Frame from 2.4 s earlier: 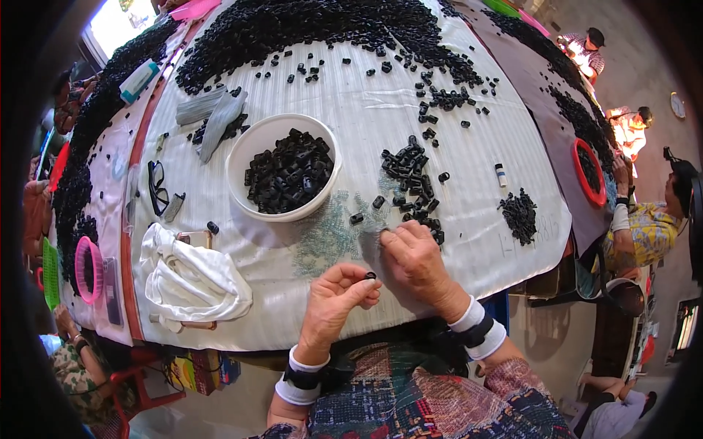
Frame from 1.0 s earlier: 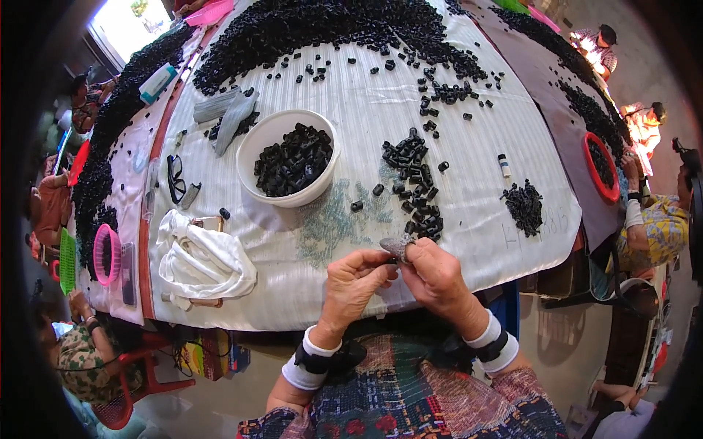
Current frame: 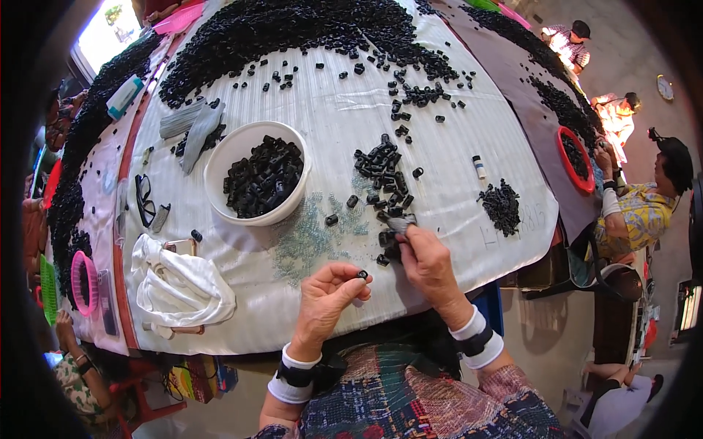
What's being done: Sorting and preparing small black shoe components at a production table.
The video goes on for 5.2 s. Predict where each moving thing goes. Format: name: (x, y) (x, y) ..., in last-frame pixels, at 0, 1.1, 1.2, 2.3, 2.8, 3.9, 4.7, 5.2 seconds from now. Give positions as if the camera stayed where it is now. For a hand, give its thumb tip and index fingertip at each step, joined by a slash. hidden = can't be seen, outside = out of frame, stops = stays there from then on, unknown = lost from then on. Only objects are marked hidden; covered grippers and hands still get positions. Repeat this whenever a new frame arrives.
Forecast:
right hand: (409, 241)/(408, 232) (420, 202)/(411, 190) (422, 202)/(414, 189) (400, 209)/(393, 189) (414, 165)/(407, 149) (381, 157)/(375, 141) (360, 170)/(356, 154) (382, 264)/(373, 247)

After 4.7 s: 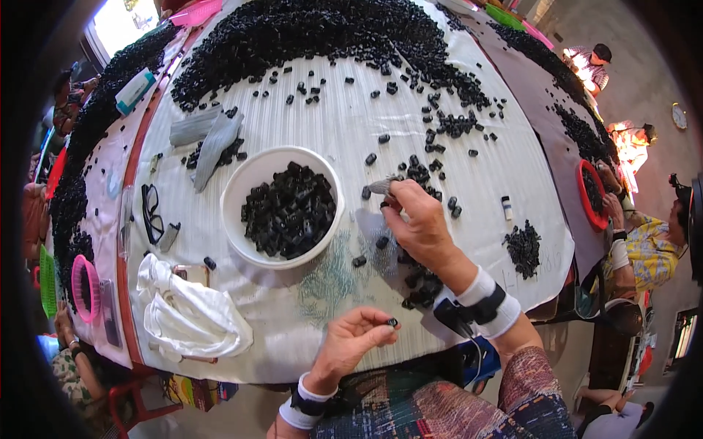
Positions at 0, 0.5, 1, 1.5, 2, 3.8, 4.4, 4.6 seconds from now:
right hand: (390, 207)/(388, 191) (408, 310)/(402, 295) (412, 323)/(412, 312) (412, 316)/(414, 309) (405, 321)/(406, 313) (392, 326)/(404, 316) stops

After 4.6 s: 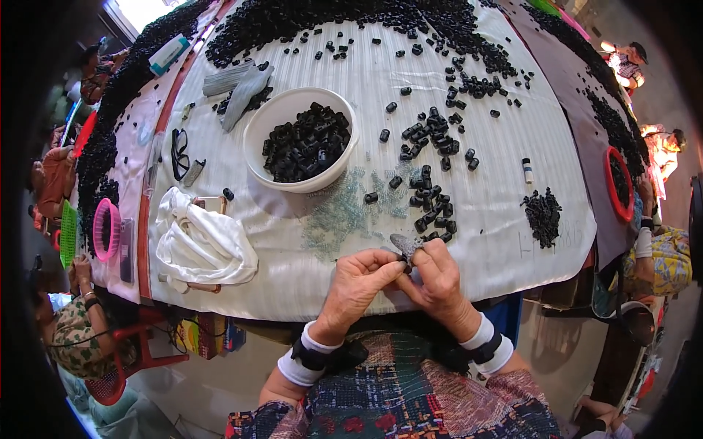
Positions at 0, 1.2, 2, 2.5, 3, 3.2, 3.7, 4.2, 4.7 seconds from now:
small black plastic cylinder: (404, 262) (400, 261) (401, 269) (407, 269) (408, 264) (408, 267) (330, 181) hidden hidden
small black plastic cylinder: (371, 198) (371, 198) (371, 198) (371, 198) (371, 198) (371, 198) (371, 198) (369, 193) (373, 217)
left hand: (398, 265)/(402, 264) (398, 266)/(402, 264) (395, 268)/(398, 266) (398, 265)/(401, 266) (397, 262)/(403, 266) (401, 268)/(404, 271) (323, 192)/(340, 192) (326, 217)/(339, 213) (368, 240)/(369, 237)
right hand: (398, 273)/(413, 260) (411, 267)/(409, 246) (395, 278)/(408, 260) (398, 275)/(412, 261) (401, 274)/(418, 261) (404, 276)/(416, 260) (420, 226)/(420, 200) (379, 205)/(373, 184) (382, 258)/(377, 235)

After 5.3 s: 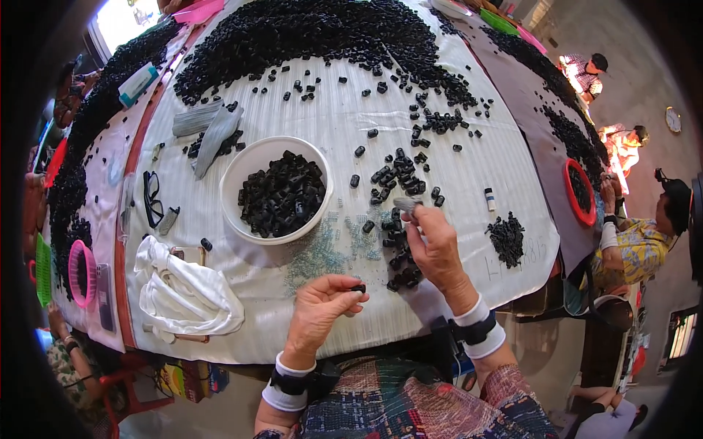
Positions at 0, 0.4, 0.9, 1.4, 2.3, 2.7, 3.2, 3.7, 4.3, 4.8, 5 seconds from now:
small black plastic cylinder: (358, 289) (362, 290) (359, 286) (356, 284) (345, 284) (355, 285) (365, 292) (375, 292) (379, 292) (374, 291) (376, 287)
left hand: (355, 294)/(356, 282) (357, 295)/(360, 284) (357, 292)/(358, 282) (356, 290)/(355, 281) (344, 290)/(344, 279) (355, 292)/(355, 278) (367, 297)/(367, 287) (367, 293)/(367, 287) (373, 297)/(375, 285) stops
right hand: (413, 226)/(411, 213) (380, 216)/(372, 205) (409, 229)/(405, 212) (391, 225)/(388, 211) (377, 258)/(376, 241) (398, 266)/(391, 250) (397, 284)/(393, 265) (396, 290)/(394, 264) (390, 285)/(392, 265) (384, 288)/(383, 271) (389, 287)/(385, 269)

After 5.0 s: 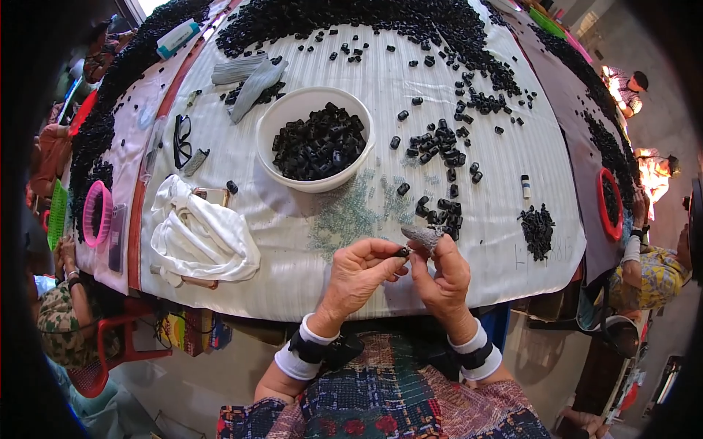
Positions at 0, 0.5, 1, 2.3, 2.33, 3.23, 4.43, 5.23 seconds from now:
small black plastic cylinder: (402, 252) (398, 257) (396, 255) hidden hidden (390, 257) (399, 270) (396, 253)
right hand: (416, 255)/(416, 233) (420, 264)/(416, 244) (450, 219)/(449, 210) (483, 231)/(482, 216) (483, 231)/(482, 216) (473, 177)/(479, 148) (434, 133)/(436, 121) (416, 245)/(413, 228)

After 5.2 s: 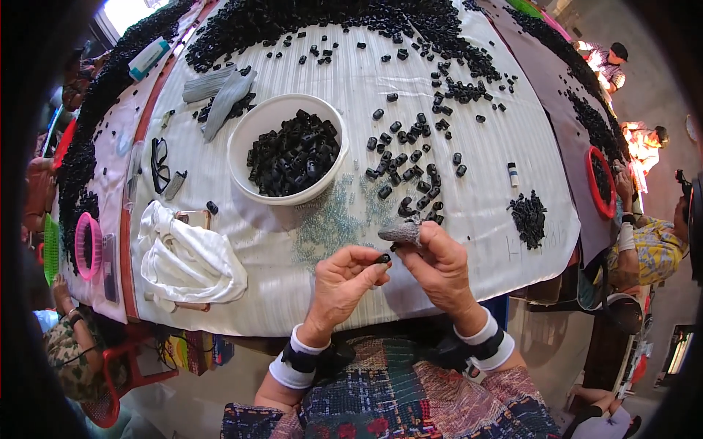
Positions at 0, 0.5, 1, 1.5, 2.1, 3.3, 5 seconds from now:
left hand: (381, 268)/(380, 255) (378, 269)/(377, 257) (378, 267)/(378, 255) (383, 262)/(383, 254) (391, 257)/(392, 250) stops
right hand: (402, 250)/(397, 233) (395, 257)/(392, 243) (394, 255)/(395, 241) (395, 252)/(397, 240) (402, 245)/(403, 233) (405, 256)/(402, 241) (394, 268)/(407, 253)

